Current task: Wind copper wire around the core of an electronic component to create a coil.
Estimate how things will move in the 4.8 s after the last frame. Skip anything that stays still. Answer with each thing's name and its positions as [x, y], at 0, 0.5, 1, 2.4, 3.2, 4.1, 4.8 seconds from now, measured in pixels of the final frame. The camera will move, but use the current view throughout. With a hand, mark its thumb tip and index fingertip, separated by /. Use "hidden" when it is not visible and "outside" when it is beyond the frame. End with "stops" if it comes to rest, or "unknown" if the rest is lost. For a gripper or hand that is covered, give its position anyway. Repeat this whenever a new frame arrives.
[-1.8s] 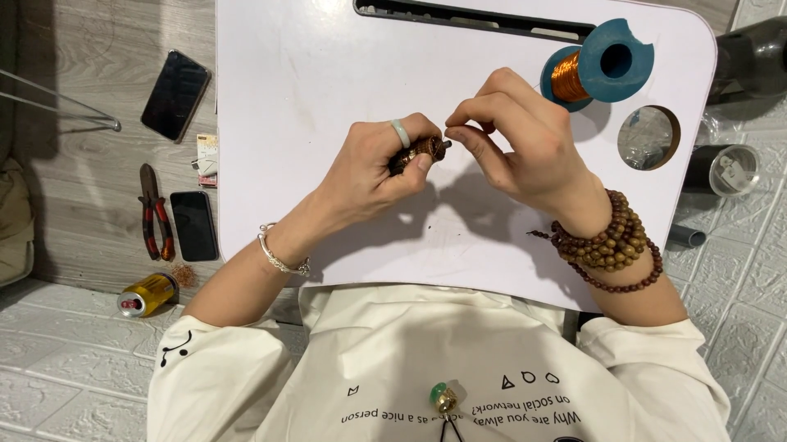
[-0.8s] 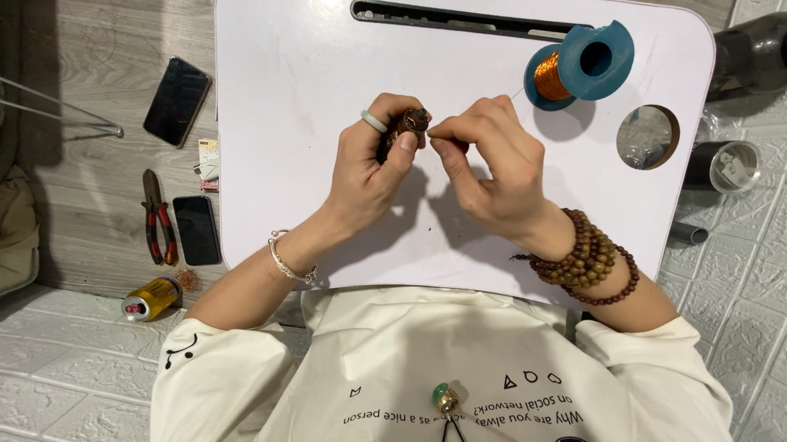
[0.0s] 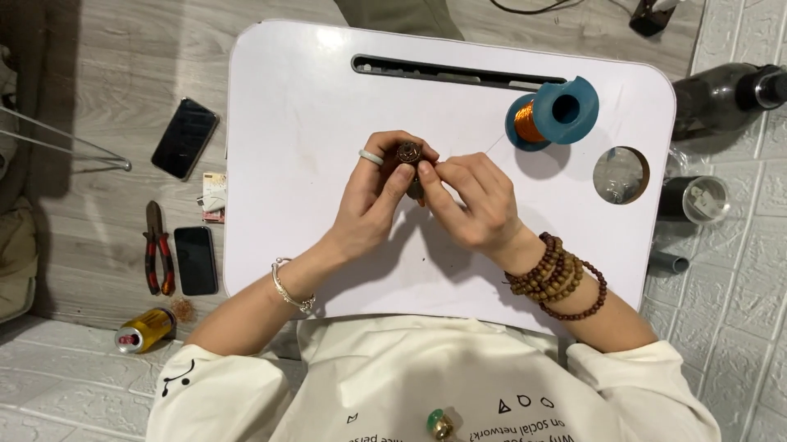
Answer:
copper-wound motor armature: [411, 169] [398, 161] [398, 161] [399, 162] [393, 162] [393, 166] [381, 165]
blue spool of copper wire: [551, 115] [551, 115] [551, 115] [551, 115] [551, 115] [551, 115] [510, 135]
left hand: [406, 166]/[418, 142] [388, 154]/[404, 132] [391, 157]/[405, 133] [394, 157]/[408, 133] [382, 154]/[406, 129] [377, 146]/[402, 127] [405, 164]/[386, 127]
right hand: [427, 167]/[418, 171] [417, 180]/[404, 163] [418, 183]/[400, 158] [419, 189]/[397, 152] [415, 190]/[397, 165] [416, 191]/[412, 181] [416, 200]/[411, 192]

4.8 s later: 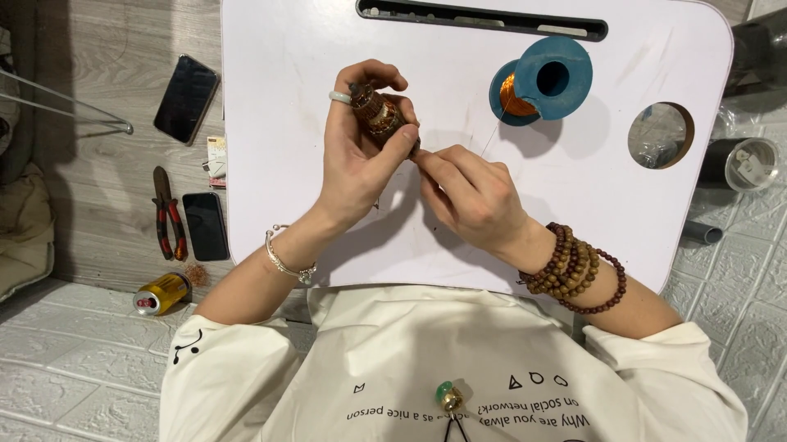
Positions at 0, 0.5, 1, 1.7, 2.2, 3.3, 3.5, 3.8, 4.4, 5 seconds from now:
copper-wound motor armature: [386, 124] [365, 108] [361, 107] [360, 110] [375, 118] [368, 115] [372, 115] [365, 180] [388, 127] [401, 126]
blue spool of copper wire: [540, 83] [528, 106] [522, 109] [511, 121] [479, 141] stops
left hand: [414, 123]/[392, 79] [382, 102]/[355, 65] [373, 96]/[344, 54] [370, 99]/[344, 57] [380, 105]/[370, 58] [384, 116]/[389, 34] [391, 119]/[396, 39] [379, 190]/[384, 122] [398, 130]/[397, 67] [390, 164]/[421, 61]
right hand: [426, 164]/[421, 155] [425, 173]/[423, 169] [434, 164]/[433, 170] [421, 173]/[415, 186] [397, 135]/[388, 152] [403, 169]/[400, 179] [402, 170]/[399, 178] [382, 214]/[376, 222] [394, 174]/[386, 183] [402, 164]/[392, 155]

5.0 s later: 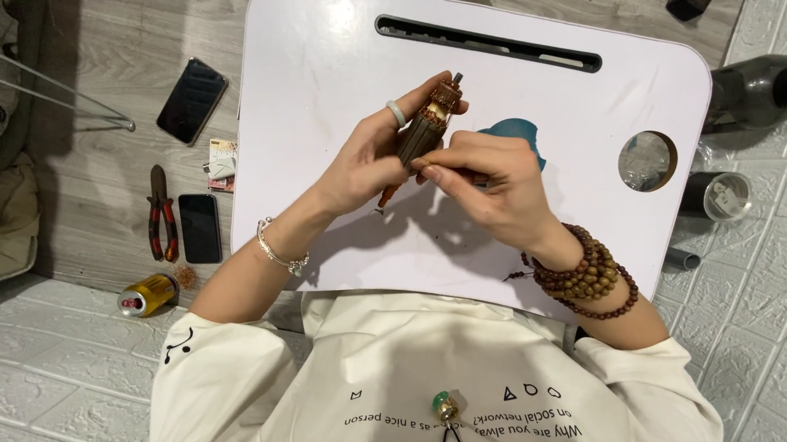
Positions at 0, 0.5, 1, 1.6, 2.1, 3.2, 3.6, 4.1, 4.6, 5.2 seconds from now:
copper-wound motor armature: [423, 135] [433, 134] [434, 144] [437, 150] [437, 152] [439, 156] [436, 158] [421, 153] [418, 156] [422, 176]
left hand: [409, 170]/[447, 77] [421, 185]/[452, 78] [429, 187]/[457, 89] [434, 179]/[457, 98] [436, 184]/[461, 103] [437, 189]/[466, 111] [436, 188]/[465, 113] [442, 154]/[459, 134] [434, 158]/[442, 158] [445, 184]/[445, 189]
right hand: [425, 169]/[415, 161] [430, 172]/[422, 164] [447, 147]/[444, 145] [465, 128]/[477, 123] [480, 127]/[481, 118] [497, 117]/[499, 116] [496, 117]/[499, 118] [466, 131]/[467, 133] [460, 138]/[461, 140] [457, 147]/[454, 149]

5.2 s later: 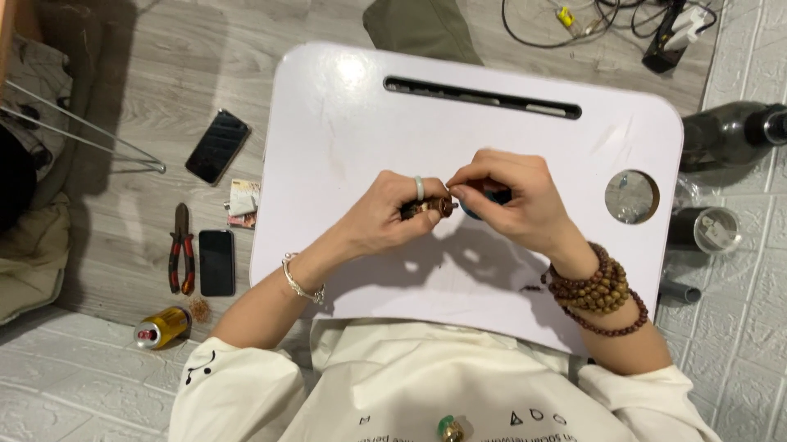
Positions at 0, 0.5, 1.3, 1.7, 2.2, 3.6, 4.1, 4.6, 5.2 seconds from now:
copper-wound motor armature: [423, 209] [420, 208] [410, 193] [413, 192] [415, 196] [420, 193] stops
left hand: [443, 216]/[444, 220] [427, 201]/[446, 205] [417, 170]/[439, 180] [420, 171]/[439, 181] [422, 171]/[443, 185] [426, 175]/[441, 185] stops
right hand: [453, 183]/[450, 186] [457, 191]/[453, 194] [462, 177]/[454, 176] [444, 187]/[446, 175] stops

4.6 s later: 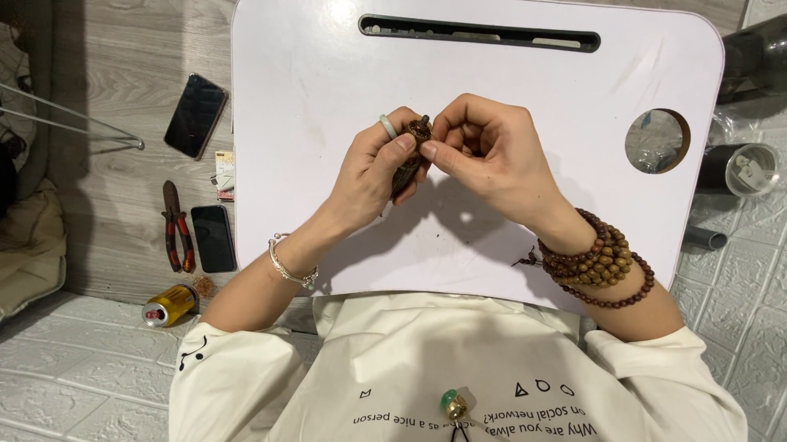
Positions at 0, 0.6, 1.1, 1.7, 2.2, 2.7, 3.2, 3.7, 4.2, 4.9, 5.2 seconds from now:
copper-wound motor armature: [407, 163] [407, 162] [408, 163] [409, 162] [409, 159] [410, 160] [412, 161] [414, 161] [413, 158] [397, 143] [393, 134]
left hand: [413, 136]/[435, 147] [413, 136]/[436, 149] [413, 139]/[436, 153] [414, 140]/[437, 154] [415, 138]/[437, 152] [415, 141]/[437, 153] [416, 138]/[424, 155] [417, 140]/[423, 157] [416, 148]/[429, 156] [399, 128]/[419, 127] [405, 124]/[418, 110]
right hand: [423, 146]/[430, 143] [428, 147]/[435, 145] [426, 149]/[433, 146] [428, 147]/[432, 147] [428, 144]/[433, 146] [428, 144]/[435, 146] [424, 147]/[435, 150] [424, 151]/[436, 151] [428, 166]/[431, 159] [444, 132]/[432, 134] [442, 134]/[430, 141]

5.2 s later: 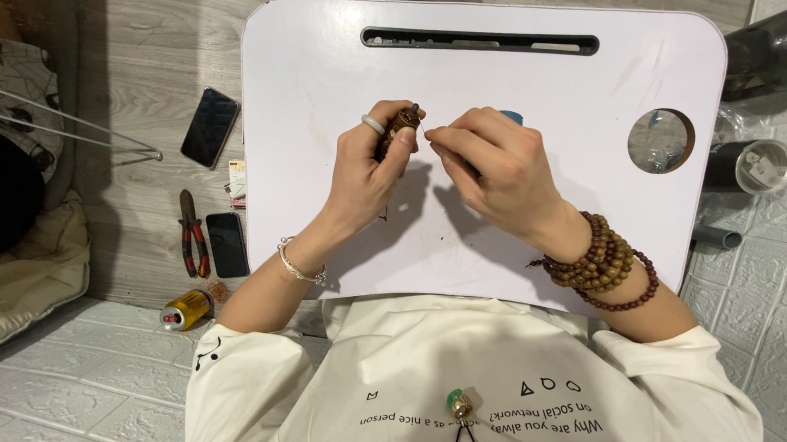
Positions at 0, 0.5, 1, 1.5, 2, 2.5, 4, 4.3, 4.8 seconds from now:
copper-wound motor armature: [395, 138] [379, 120] [342, 109] [325, 101] [289, 93] [301, 104] [400, 165] [404, 174] [392, 170]
blue spool of copper wire: [492, 142] [492, 142] [473, 151] [489, 145] [543, 148] [610, 98] [560, 102] stops
left hand: [406, 128]/[418, 115] [390, 110]/[399, 75] [324, 71]/[341, 60] [300, 61]/[316, 51] [247, 55]/[261, 33] [275, 62]/[288, 49] [409, 171]/[411, 147] [418, 175]/[413, 159] [414, 170]/[417, 150]
right hand: [441, 136]/[430, 143] [485, 151]/[502, 137] [445, 194]/[485, 153] [467, 175]/[499, 156] [525, 170]/[560, 153] [593, 110]/[604, 76] [430, 147]/[424, 163] [419, 156]/[421, 159] [444, 184]/[445, 184]

